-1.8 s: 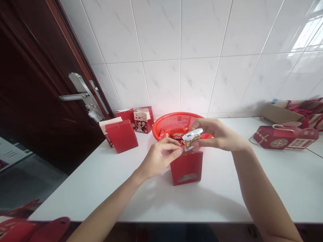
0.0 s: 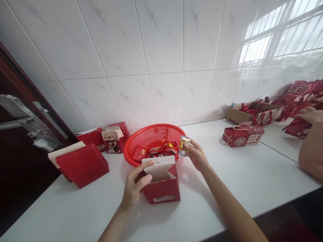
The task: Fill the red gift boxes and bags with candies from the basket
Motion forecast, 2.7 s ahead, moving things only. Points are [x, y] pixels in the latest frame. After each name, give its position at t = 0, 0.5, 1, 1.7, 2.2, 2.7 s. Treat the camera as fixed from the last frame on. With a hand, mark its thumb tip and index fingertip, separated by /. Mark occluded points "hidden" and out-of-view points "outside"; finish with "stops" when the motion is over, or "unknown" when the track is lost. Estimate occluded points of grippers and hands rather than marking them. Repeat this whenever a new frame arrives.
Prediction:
red gift bag with window: [161, 182] [163, 187] [153, 192] [168, 199] [171, 189] [173, 186]
white and yellow snack packet: [184, 147] [181, 163] [156, 197] [168, 159] [166, 155] [173, 159]
left hand: [151, 174]/[155, 163] [156, 196]/[161, 170] [161, 205]/[166, 183] [165, 165]/[168, 165] [167, 164]/[172, 159] [166, 162]/[174, 150]
right hand: [184, 144]/[184, 144] [181, 169]/[180, 157] [163, 198]/[152, 199] [172, 162]/[179, 158] [168, 158]/[173, 153] [176, 163]/[178, 159]

